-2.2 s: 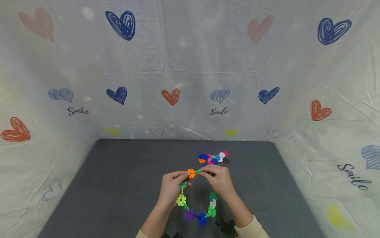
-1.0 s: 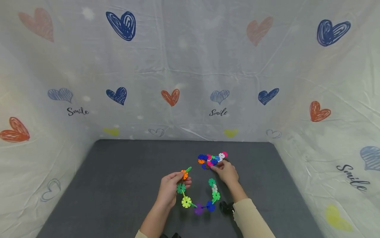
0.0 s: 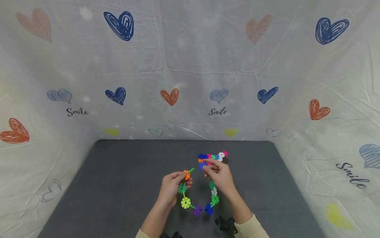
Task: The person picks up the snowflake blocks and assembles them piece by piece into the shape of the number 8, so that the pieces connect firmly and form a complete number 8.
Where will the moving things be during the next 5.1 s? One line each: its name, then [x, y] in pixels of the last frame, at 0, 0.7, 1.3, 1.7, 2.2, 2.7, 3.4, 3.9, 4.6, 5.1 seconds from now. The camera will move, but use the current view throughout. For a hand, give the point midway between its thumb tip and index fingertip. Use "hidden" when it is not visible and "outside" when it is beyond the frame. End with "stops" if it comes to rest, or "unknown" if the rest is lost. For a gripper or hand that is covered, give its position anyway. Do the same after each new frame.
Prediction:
blue snowflake block: [202, 167] [199, 170] [198, 169] [198, 170] [194, 175] [183, 171] [184, 172] [185, 173] [187, 174] [188, 177]
pink snowflake block: hidden hidden hidden hidden [210, 164] [210, 164] [209, 166] [196, 169] [194, 172] [194, 175]
right hand: [202, 165] [198, 168] [197, 169] [199, 170] [196, 172] [212, 163] [209, 168] [196, 170] [194, 173] [193, 176]

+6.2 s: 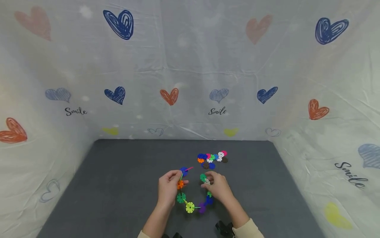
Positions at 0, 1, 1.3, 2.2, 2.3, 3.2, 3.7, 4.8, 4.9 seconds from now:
multicolored snowflake block ring: [195, 191] [194, 184] [194, 184] [195, 189] [196, 190] [194, 188] [192, 185] [184, 174] [184, 174]
blue snowflake block: [183, 171] [185, 171] [185, 172] [189, 174] [189, 175] [188, 174] [185, 173] [172, 167] [173, 167]
pink snowflake block: [189, 169] [192, 171] [193, 171] [194, 175] [194, 175] [192, 173] [190, 171] [177, 164] [177, 164]
dark blue snowflake block: [212, 166] [212, 166] [212, 166] [212, 166] [212, 166] [212, 166] [213, 166] [200, 175] [199, 175]
left hand: [181, 172] [189, 171] [190, 172] [182, 169] [181, 170] [182, 188] [194, 189] [195, 184] [196, 185]
right hand: [202, 180] [200, 172] [200, 172] [199, 175] [200, 175] [203, 184] [213, 166] [202, 175] [201, 176]

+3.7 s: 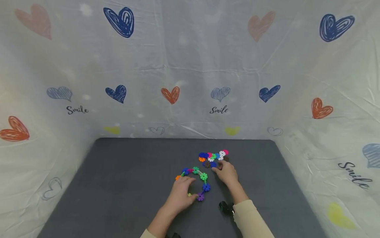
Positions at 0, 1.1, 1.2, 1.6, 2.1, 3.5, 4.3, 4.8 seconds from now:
multicolored snowflake block ring: [193, 184] [185, 173] [185, 173] [185, 174] [182, 178] [176, 182] [180, 178] [181, 176]
blue snowflake block: [186, 172] [173, 166] [174, 166] [174, 169] [172, 174] [164, 176] [172, 172] [173, 166]
pink snowflake block: [191, 170] [177, 163] [177, 163] [179, 165] [175, 171] [168, 172] [176, 169] [177, 164]
dark blue snowflake block: [214, 165] [201, 174] [200, 175] [198, 177] [196, 179] stops
brown snowflake block: [207, 164] [207, 164] [207, 164] [207, 164] [207, 164] [201, 181] stops
left hand: [195, 188] [196, 184] [196, 184] [196, 184] [194, 185] [192, 182] stops
right hand: [214, 165] [203, 174] [202, 176] [201, 177] [198, 179] [201, 177] [198, 178] [197, 178]

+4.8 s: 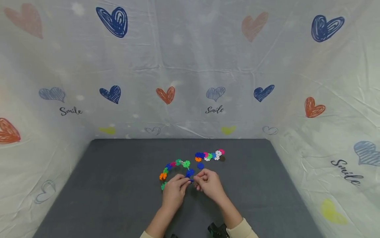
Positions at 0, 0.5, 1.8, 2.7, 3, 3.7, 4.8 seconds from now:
multicolored snowflake block ring: [177, 176] [167, 187] [164, 185] [165, 185] [166, 185] [168, 186] [170, 186]
blue snowflake block: [169, 167] [154, 183] [150, 182] [153, 179] [154, 181] [156, 180] [157, 182]
pink snowflake block: [173, 165] [158, 177] [153, 177] [158, 175] [158, 177] stops
dark blue snowflake block: [190, 179] [183, 184] [178, 182] [181, 182] [181, 182] [183, 184] [185, 184]
brown snowflake block: [195, 180] [188, 183] [184, 179] [187, 180] [188, 180] [189, 183] [191, 183]
dark blue snowflake block: [200, 166] [201, 167] [192, 180] [193, 180] [193, 179] [194, 181] [197, 181]
left hand: [189, 181] [183, 186] [182, 179] [184, 181] [185, 180] [187, 183] [186, 185]
right hand: [193, 178] [200, 167] [191, 181] [191, 182] [191, 181] [191, 184] [194, 184]

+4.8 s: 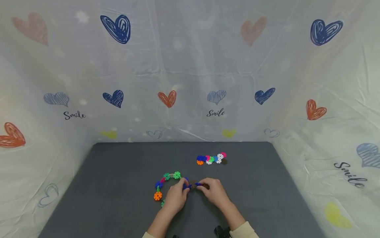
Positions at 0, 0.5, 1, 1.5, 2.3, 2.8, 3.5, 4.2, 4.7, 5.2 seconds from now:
brown snowflake block: [224, 161] [224, 161] [224, 161] [225, 168] [201, 181] [200, 182] [200, 184] [202, 185] [202, 187] [200, 187]
left hand: [188, 188] [187, 188] [182, 181] [192, 179] [193, 178] [193, 178] [193, 181] [194, 183] [189, 185] [183, 195]
right hand: [196, 187] [196, 189] [221, 163] [223, 169] [200, 179] [198, 180] stops

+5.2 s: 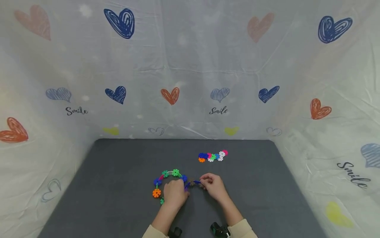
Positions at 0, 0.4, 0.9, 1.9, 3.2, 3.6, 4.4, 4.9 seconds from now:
multicolored snowflake block ring: [170, 187] [171, 183] [171, 181] [168, 184] [166, 187] [172, 189] [193, 205] [193, 205]
blue snowflake block: [157, 182] [160, 175] [159, 173] [154, 181] [152, 186] [154, 186] [187, 221] [187, 222]
pink snowflake block: [161, 178] [164, 172] [164, 170] [157, 176] [155, 181] [164, 192] [183, 216] [183, 216]
dark blue snowflake block: [197, 182] [196, 182] [196, 180] [193, 175] [192, 177] [194, 175] [194, 175] hidden
brown snowflake block: [202, 184] [201, 184] [202, 182] [197, 175] [195, 175] [199, 173] [196, 171] [192, 170]
white snowflake block: hidden hidden hidden [216, 158] [200, 175] [204, 173] [200, 168] [196, 167]
left hand: [185, 192] [184, 188] [184, 179] [193, 175] [191, 176] [182, 173] unknown
right hand: [199, 180] [198, 180] [213, 163] [214, 159] [199, 177] [202, 175] [218, 164] [211, 166]

